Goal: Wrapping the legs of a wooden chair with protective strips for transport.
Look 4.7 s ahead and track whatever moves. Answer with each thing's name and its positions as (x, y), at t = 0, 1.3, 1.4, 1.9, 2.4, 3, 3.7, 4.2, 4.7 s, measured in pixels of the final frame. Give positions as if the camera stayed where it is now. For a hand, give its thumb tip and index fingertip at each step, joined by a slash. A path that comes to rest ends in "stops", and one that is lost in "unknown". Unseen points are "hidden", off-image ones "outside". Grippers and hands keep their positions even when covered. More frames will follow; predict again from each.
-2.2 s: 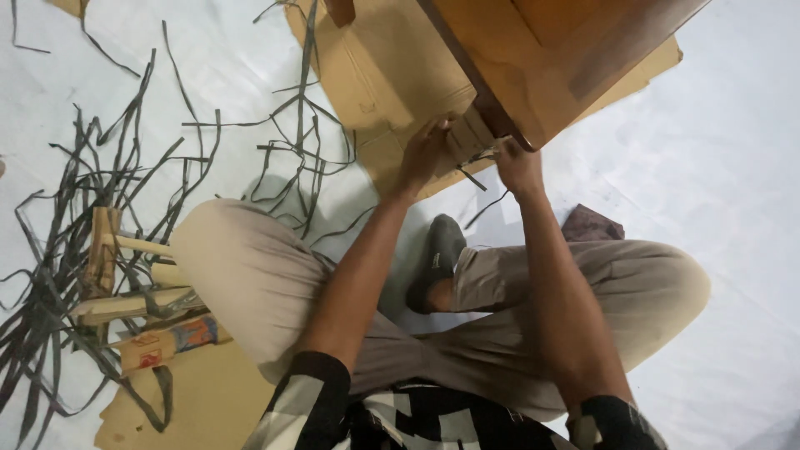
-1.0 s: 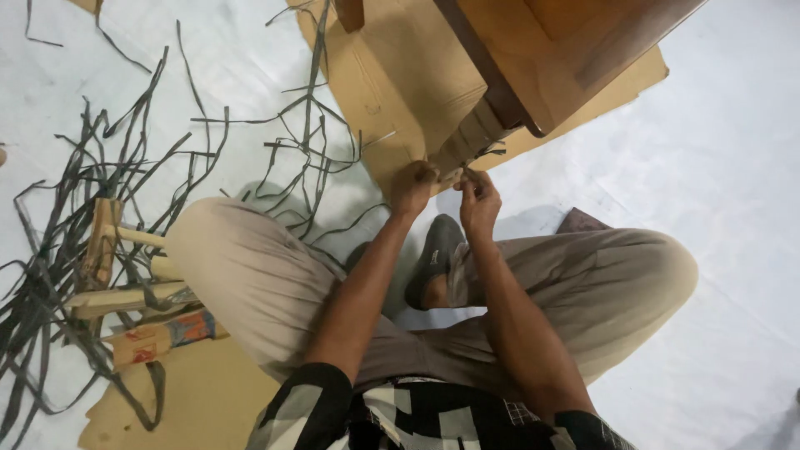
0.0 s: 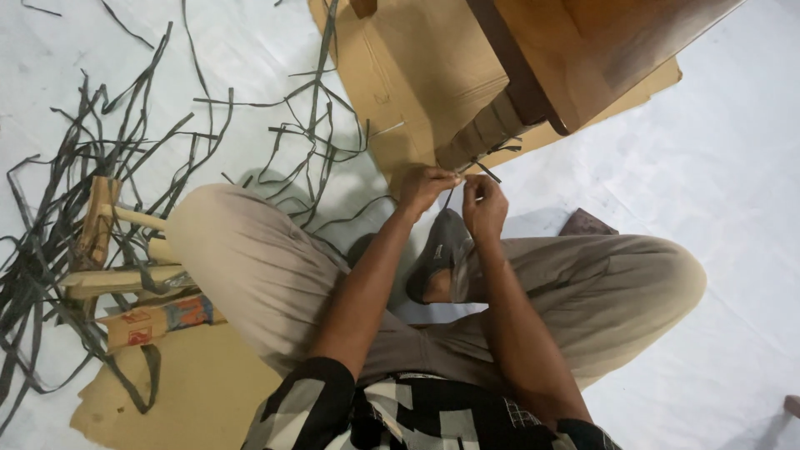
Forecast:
left hand: (458, 182)/(454, 175) (439, 158)/(439, 172) (445, 165)/(444, 165) (446, 157)/(452, 168) (460, 177)/(459, 171) (451, 170)/(447, 174) (438, 159)/(433, 165) (445, 173)/(447, 169) (450, 176)/(458, 177)
right hand: (470, 182)/(467, 182) (459, 180)/(460, 183) (458, 179)/(458, 182) (463, 180)/(465, 175) (465, 182)/(463, 180) (465, 182)/(466, 182) (490, 174)/(496, 177) (481, 180)/(476, 169) (482, 179)/(468, 180)

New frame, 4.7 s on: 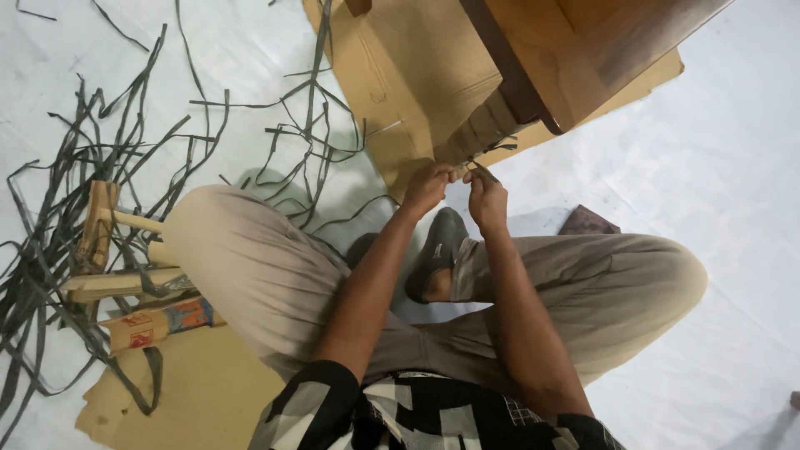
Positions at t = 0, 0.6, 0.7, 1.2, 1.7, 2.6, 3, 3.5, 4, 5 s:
left hand: (446, 174)/(454, 175) (453, 175)/(451, 165) (448, 165)/(450, 165) (442, 174)/(448, 165) (446, 178)/(451, 172) (459, 167)/(456, 164) (456, 170)/(455, 166) (462, 170)/(457, 169) (460, 159)/(456, 163) (461, 160)/(459, 158)
right hand: (478, 177)/(464, 178) (478, 168)/(470, 173) (482, 170)/(475, 174) (468, 179)/(466, 163) (454, 170)/(458, 162) (464, 167)/(470, 169) (462, 172)/(464, 164) (462, 173)/(463, 167) (460, 172)/(462, 165) (458, 177)/(456, 183)

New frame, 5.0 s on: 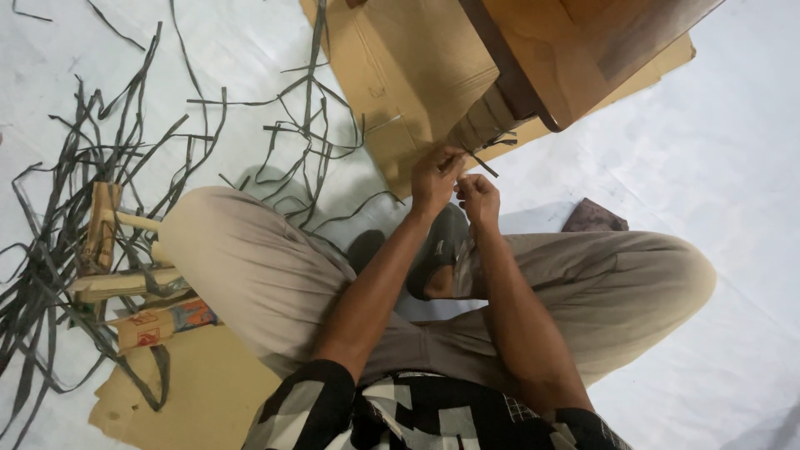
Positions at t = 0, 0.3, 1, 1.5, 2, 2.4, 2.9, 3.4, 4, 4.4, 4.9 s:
black plastic tie strip: (354, 212) (354, 212) (354, 212) (354, 212) (338, 220) (369, 204) (431, 186) (495, 170) (490, 173) (484, 149) (483, 159)
left hand: (465, 160)/(463, 158) (467, 163)/(467, 154) (446, 176)/(449, 166) (421, 181)/(421, 173) (381, 209)/(370, 198) (372, 209)/(367, 211) (436, 186)/(433, 184) (442, 163)/(440, 160) (472, 117)/(487, 127) (474, 113)/(489, 123) (465, 122)/(468, 123)
right hand: (461, 177)/(460, 184) (459, 184)/(455, 186) (463, 188)/(464, 182) (443, 205)/(443, 202) (433, 204)/(430, 203) (425, 200)/(422, 201) (439, 182)/(438, 179) (539, 175)/(534, 186) (506, 147)/(507, 149) (509, 144)/(510, 147) (497, 152)/(497, 155)

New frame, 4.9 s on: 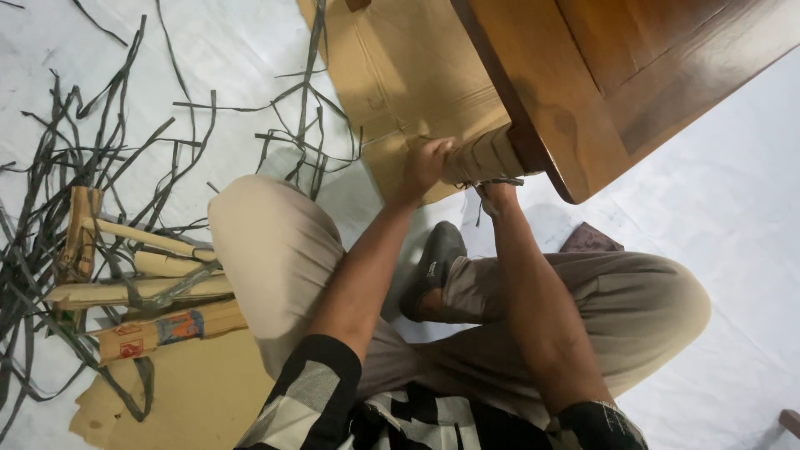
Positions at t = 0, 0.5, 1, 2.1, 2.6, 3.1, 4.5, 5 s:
black plastic tie strip: (469, 179) (452, 185) (444, 202) stops
left hand: (451, 140)/(454, 141) (433, 179)/(432, 177) (443, 202)/(438, 195) (442, 207)/(440, 197) (441, 207)/(441, 198) (442, 204)/(434, 205) (443, 207)/(443, 193) (442, 199)/(432, 204)
right hand: (483, 170)/(483, 173) (471, 191)/(472, 199) (449, 210)/(448, 213) (443, 204)/(448, 204) (449, 200)/(453, 203) (450, 207)/(448, 202) (450, 205)/(450, 202) (458, 203)/(458, 205)

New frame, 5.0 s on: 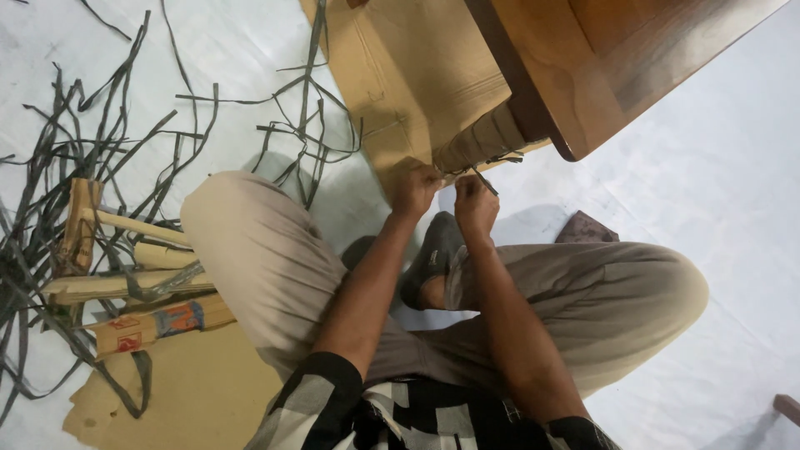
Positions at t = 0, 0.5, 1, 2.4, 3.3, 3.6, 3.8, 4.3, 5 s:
left hand: (445, 179)/(436, 184) (438, 171)/(435, 174) (446, 190)/(440, 190) (446, 184)/(447, 180) (445, 183)/(444, 179) (433, 163)/(441, 167) (447, 170)/(444, 171) stops
right hand: (461, 184)/(461, 186) (475, 178)/(480, 184) (473, 181)/(475, 187) (454, 180)/(455, 187) (456, 180)/(454, 178) (452, 177)/(452, 176) (451, 175)/(451, 176) (459, 175)/(460, 179) (453, 177)/(452, 177)

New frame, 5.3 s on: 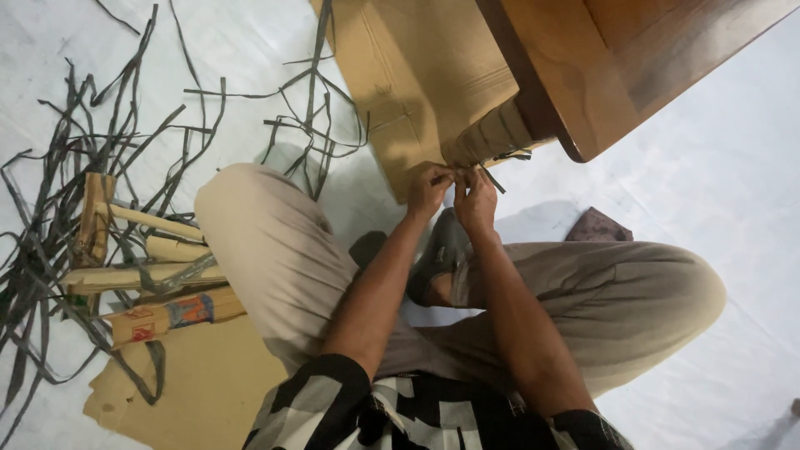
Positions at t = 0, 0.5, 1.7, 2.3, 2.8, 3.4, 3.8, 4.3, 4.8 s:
wooden chair: (600, 63) (600, 63) (600, 63) (600, 63) (590, 58) (624, 52) (651, 58) (668, 66) (683, 78)
large flat cardboard sheet: (422, 77) (422, 77) (422, 77) (422, 77) (422, 77) (464, 101) (506, 113) (543, 120) (563, 143)
left hand: (454, 180)/(453, 174) (454, 179)/(452, 173) (453, 173)/(448, 168) (439, 164)/(439, 165) outside outside (414, 23)/outside outside outside
right hand: (458, 176)/(459, 178) (457, 178)/(460, 178) (458, 182)/(466, 181) (512, 172)/(507, 174) (630, 115)/(658, 80) (689, 126)/(726, 84) outside outside outside

